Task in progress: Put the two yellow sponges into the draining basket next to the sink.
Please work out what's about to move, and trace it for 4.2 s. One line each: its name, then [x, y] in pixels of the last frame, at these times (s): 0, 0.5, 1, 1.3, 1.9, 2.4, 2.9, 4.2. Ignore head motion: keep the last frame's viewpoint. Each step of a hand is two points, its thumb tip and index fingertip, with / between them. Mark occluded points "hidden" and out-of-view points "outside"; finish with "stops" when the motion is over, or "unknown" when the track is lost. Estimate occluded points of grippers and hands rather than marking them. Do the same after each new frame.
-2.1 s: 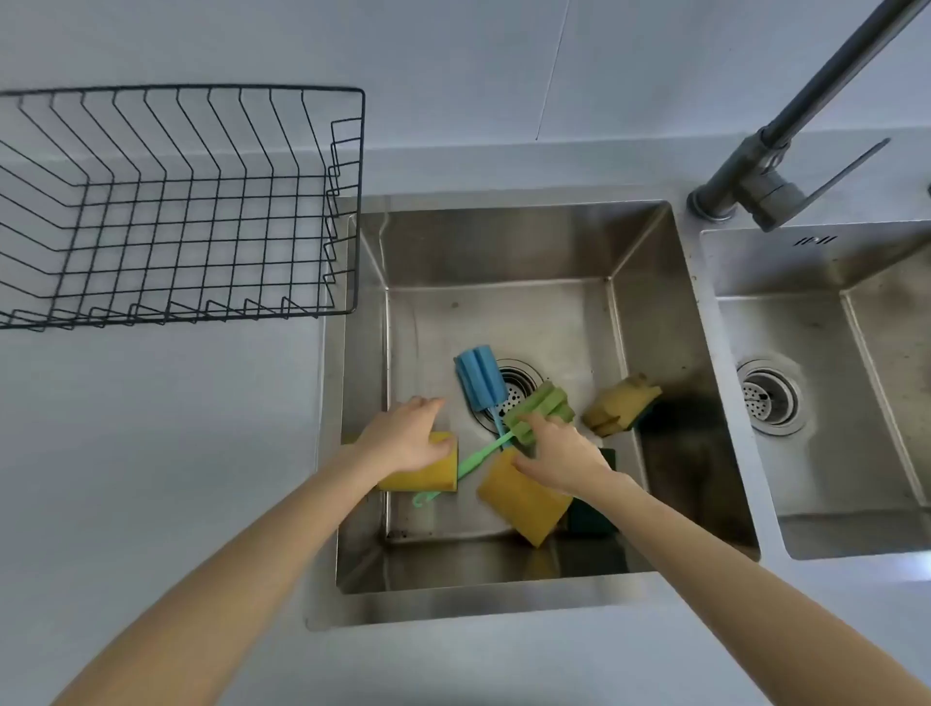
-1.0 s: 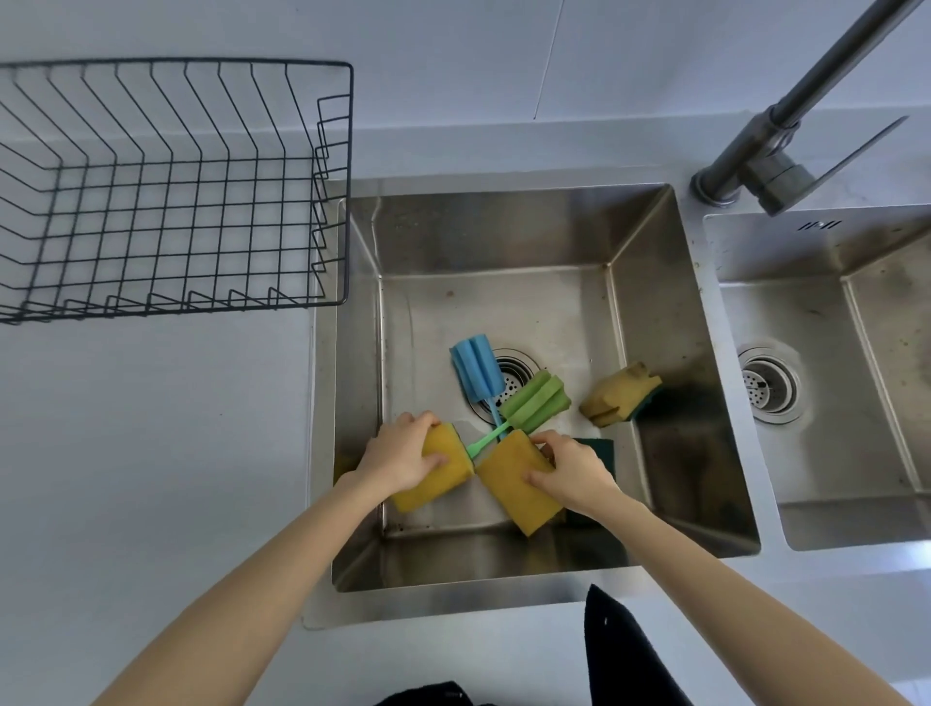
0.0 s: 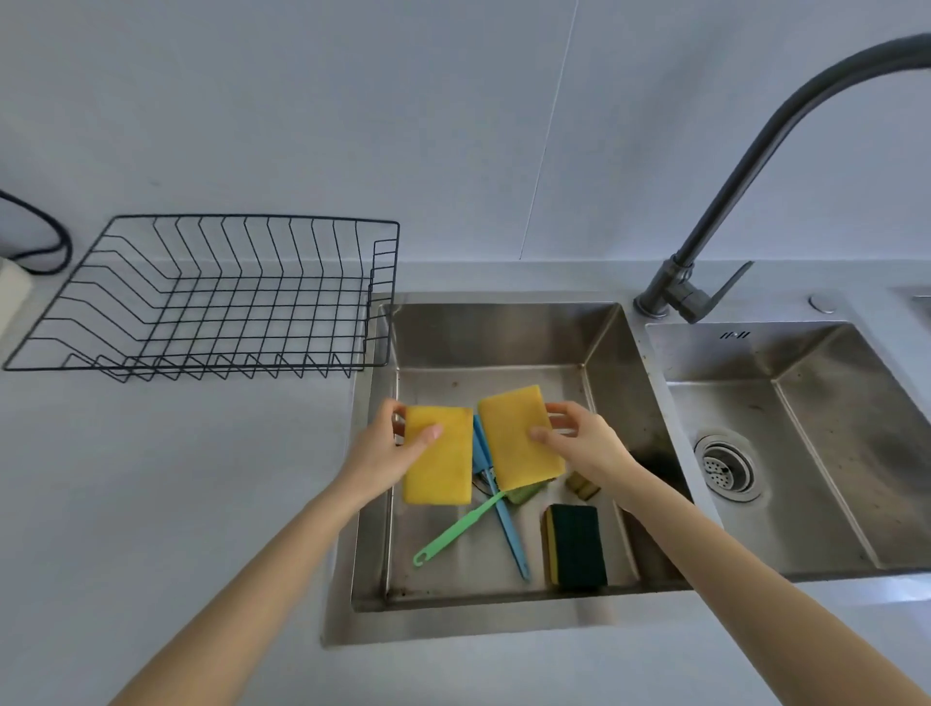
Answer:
yellow sponge: [438, 456] [351, 395] [272, 330] [241, 307] [233, 302] [233, 300] [245, 280] [296, 278]
yellow sponge: [519, 437] [460, 343] [361, 257] [320, 257] [321, 283] [334, 275] stops
left hand: [438, 419]/[414, 408] [336, 354]/[315, 350] [245, 291]/[233, 295] [212, 273]/[202, 276] [205, 270]/[199, 278] [204, 266]/[198, 274] [226, 246]/[213, 250] [307, 303]/[281, 256]
right hand: [527, 422]/[539, 401] [473, 326]/[488, 313] [368, 239]/[389, 239] [326, 240]/[348, 245] [308, 274]/[325, 247] [344, 308]/[319, 272] [339, 305]/[324, 256] [330, 301]/[325, 255]

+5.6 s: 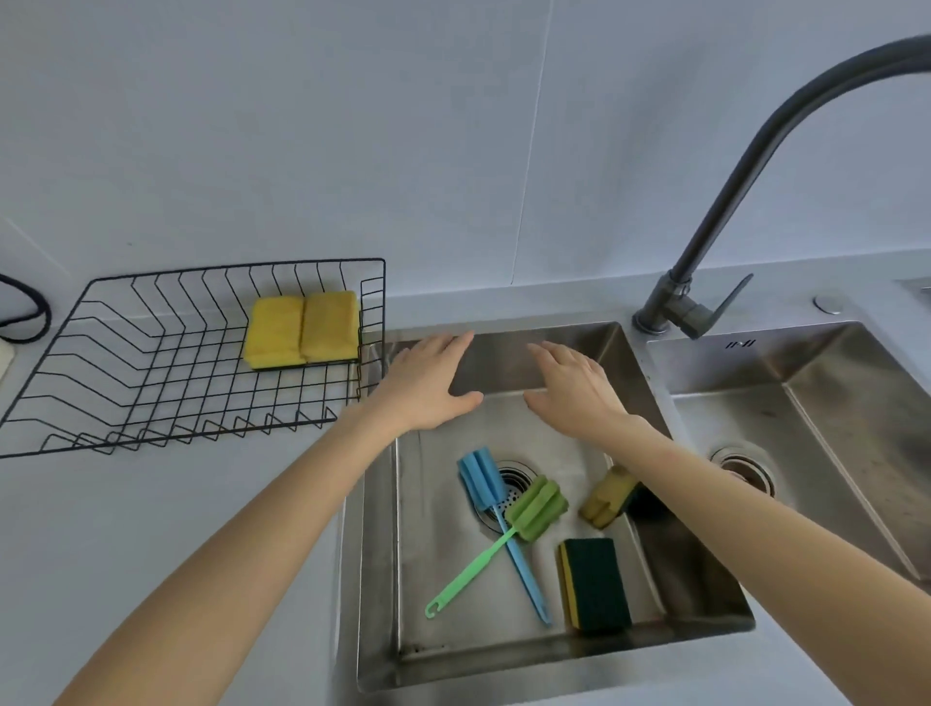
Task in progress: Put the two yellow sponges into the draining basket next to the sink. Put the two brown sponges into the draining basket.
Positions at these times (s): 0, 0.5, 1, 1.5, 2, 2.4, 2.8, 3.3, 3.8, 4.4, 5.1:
stained yellow sponge with green backing: [594, 584] [594, 584] [594, 584] [593, 587] [564, 575] [545, 567] [528, 540] [498, 508] [477, 473] [382, 429] [177, 380]
brown sponge: [610, 496] [610, 496] [600, 497] [589, 497] [590, 512] [587, 505] [565, 491] [542, 482] [528, 449] [460, 392] [292, 324]
left hand: [490, 396]/[476, 328] [571, 513]/[552, 467] [580, 564]/[565, 563] [589, 569]/[578, 564] [573, 553]/[551, 544] [557, 542]/[525, 528] [514, 516]/[521, 516] [479, 510]/[484, 476] [475, 476]/[471, 459] [356, 425]/[348, 412] [139, 385]/[146, 373]
right hand: [529, 390]/[531, 340] [578, 472]/[584, 435] [588, 494]/[590, 465] [587, 488]/[591, 467] [588, 507]/[603, 492] [581, 507]/[602, 485] [556, 505]/[582, 484] [553, 474]/[557, 474] [526, 448]/[543, 445] [463, 395]/[480, 381] [300, 324]/[325, 317]

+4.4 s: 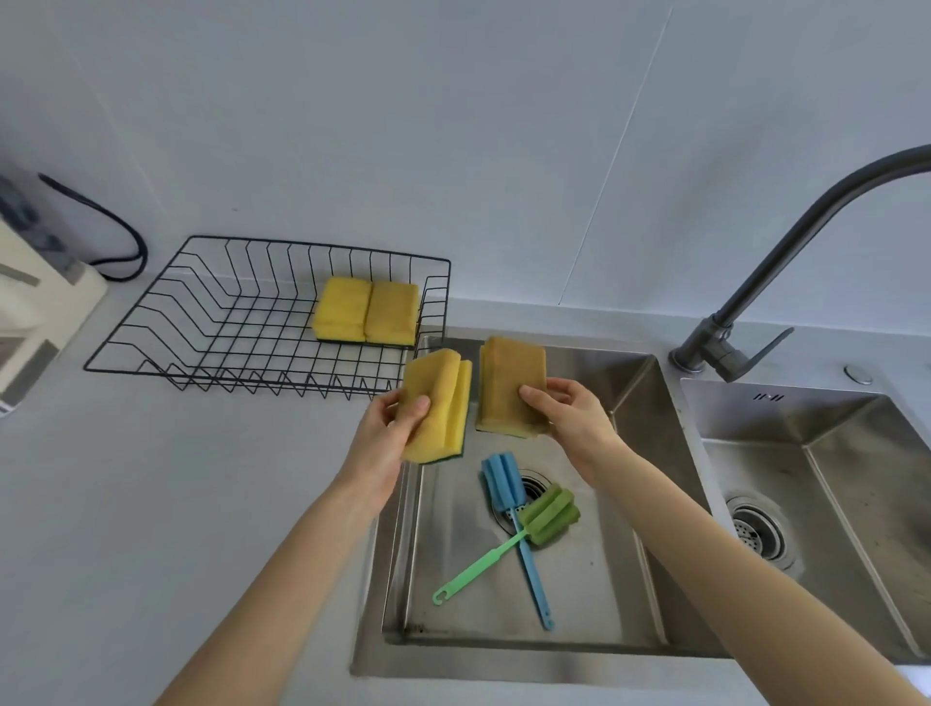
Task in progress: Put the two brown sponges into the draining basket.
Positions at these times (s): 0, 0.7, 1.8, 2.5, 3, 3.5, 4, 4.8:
stained yellow sponge with green backing: [436, 406] [263, 329] [207, 285] [211, 291] [216, 290] [231, 288] [245, 295] [253, 294]
brown sponge: [512, 386] [371, 298] [278, 297] [279, 298] [295, 297] stops
left hand: [421, 395]/[409, 386] [241, 327]/[242, 319] [186, 279]/[174, 277] [188, 287]/[180, 282] [197, 283]/[184, 280] [215, 273]/[196, 264] [232, 282]/[214, 273] [268, 299]/[239, 275]
right hand: [518, 386]/[530, 380] [384, 300]/[401, 299] [285, 296]/[305, 289] [278, 342]/[254, 298] [304, 335]/[276, 286] [305, 326]/[296, 287] stops

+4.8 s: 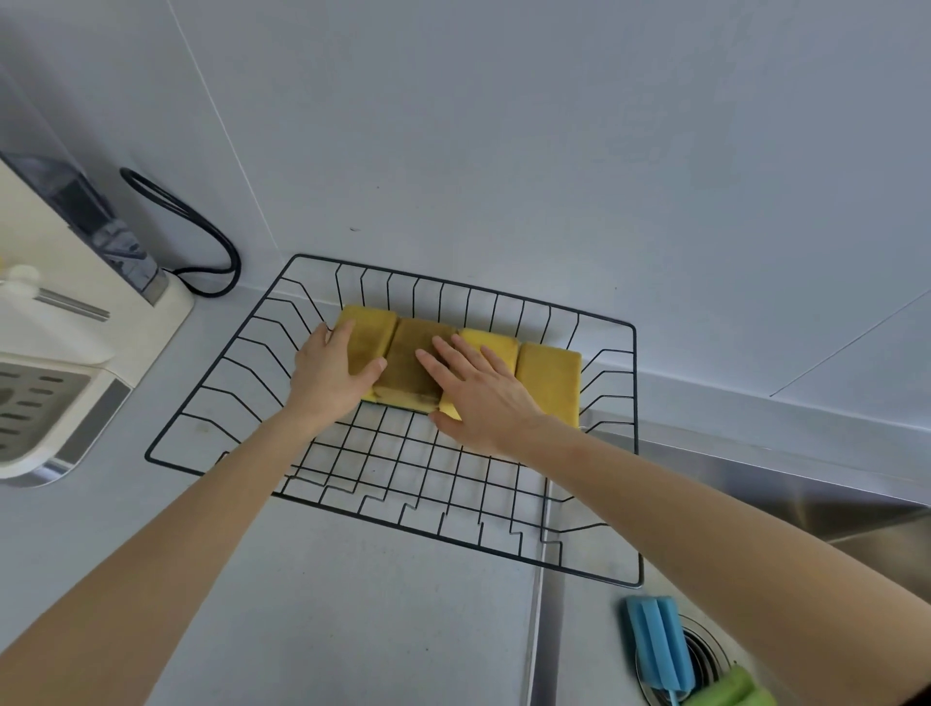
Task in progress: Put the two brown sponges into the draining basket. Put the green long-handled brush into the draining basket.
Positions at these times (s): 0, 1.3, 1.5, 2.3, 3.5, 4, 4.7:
green long-handled brush: [726, 691] [726, 691] [726, 691] [726, 691] outside outside outside
left hand: [383, 357]/[348, 315] [757, 540]/[722, 418] [832, 589]/[793, 465] outside/[707, 647] outside outside outside/[771, 673]
right hand: [430, 408]/[418, 342] [853, 557]/[844, 436] [921, 615]/[911, 492] outside/[753, 626] outside/[748, 680] outside/[750, 681] outside/[847, 683]

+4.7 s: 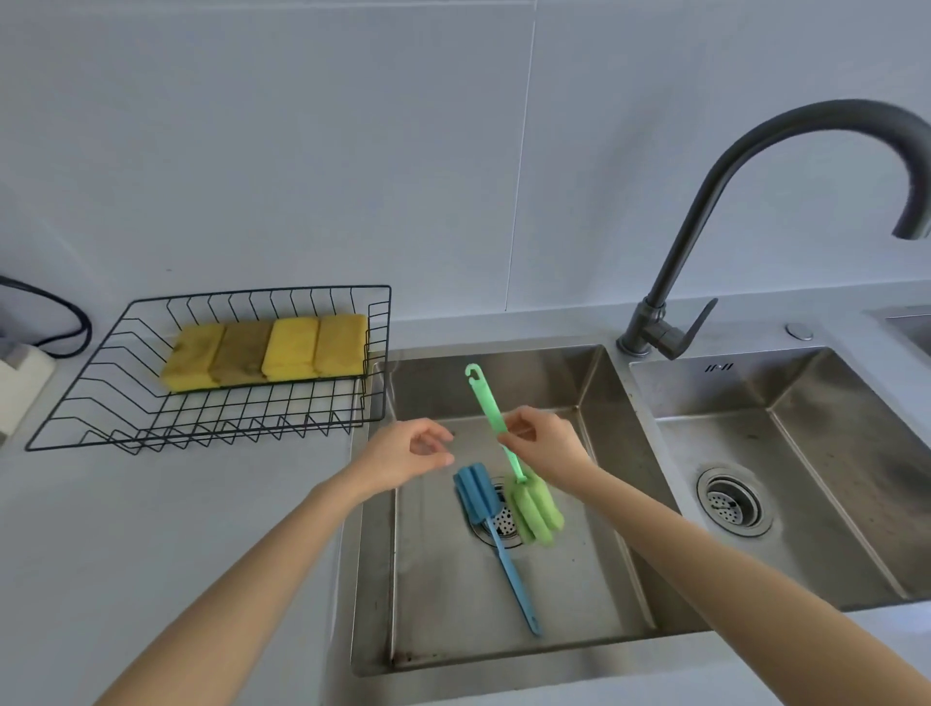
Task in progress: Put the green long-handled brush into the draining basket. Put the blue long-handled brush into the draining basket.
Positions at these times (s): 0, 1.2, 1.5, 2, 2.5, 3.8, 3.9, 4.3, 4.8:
green long-handled brush: [512, 454] [397, 320] [372, 330] [367, 346] [367, 348] [377, 342] stops
left hand: [457, 455]/[454, 434] [330, 361]/[326, 330] [308, 369]/[305, 342] [311, 376]/[308, 355] [315, 384]/[307, 353] [475, 443]/[480, 418] [475, 458]/[481, 434] [488, 501]/[497, 471] [483, 513]/[497, 484]
right hand: [502, 431]/[499, 427] [480, 273]/[471, 269] [444, 292]/[431, 293] [437, 316]/[424, 315] [434, 315]/[438, 307] [517, 472]/[521, 462] [517, 491]/[521, 483] [510, 552]/[515, 543] [513, 556]/[518, 552]

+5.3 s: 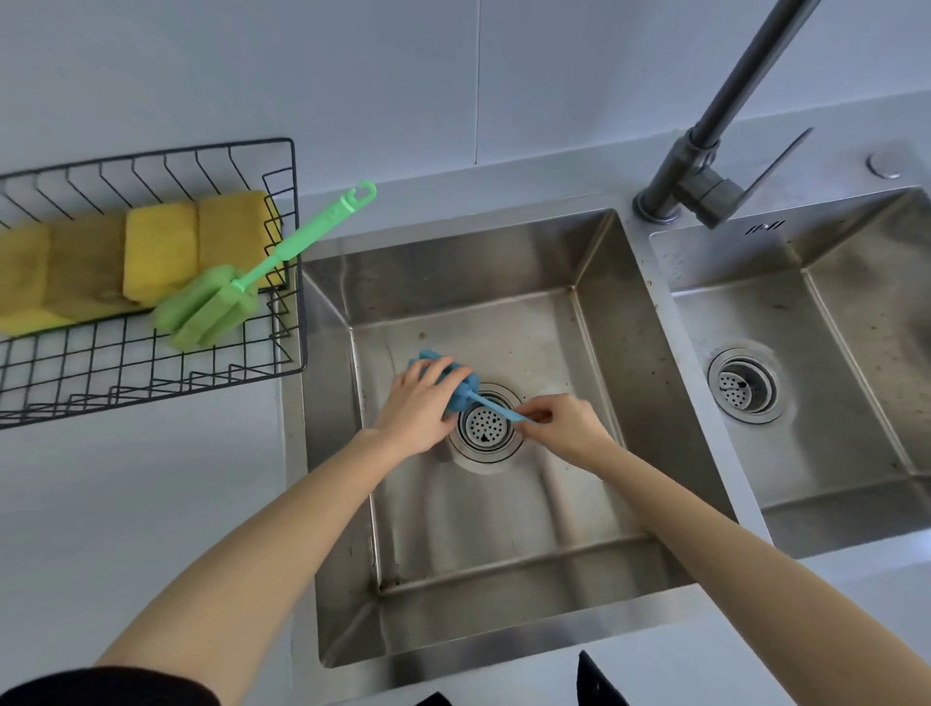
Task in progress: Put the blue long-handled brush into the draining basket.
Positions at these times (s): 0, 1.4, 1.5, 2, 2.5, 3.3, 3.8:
blue long-handled brush: [502, 410] [341, 251] [297, 245] [235, 281] [262, 298] [283, 310] [281, 311]
left hand: [456, 410]/[468, 359] [249, 306]/[225, 224] [209, 302]/[184, 222] [159, 340]/[142, 278] [164, 344]/[177, 297] [204, 346]/[211, 312] [202, 349]/[206, 310]
right hand: [520, 421]/[512, 414] [494, 185]/[468, 174] [460, 174]/[430, 167] [361, 217]/[339, 214] [390, 238]/[368, 239] [353, 269]/[350, 256] [361, 261]/[360, 252]

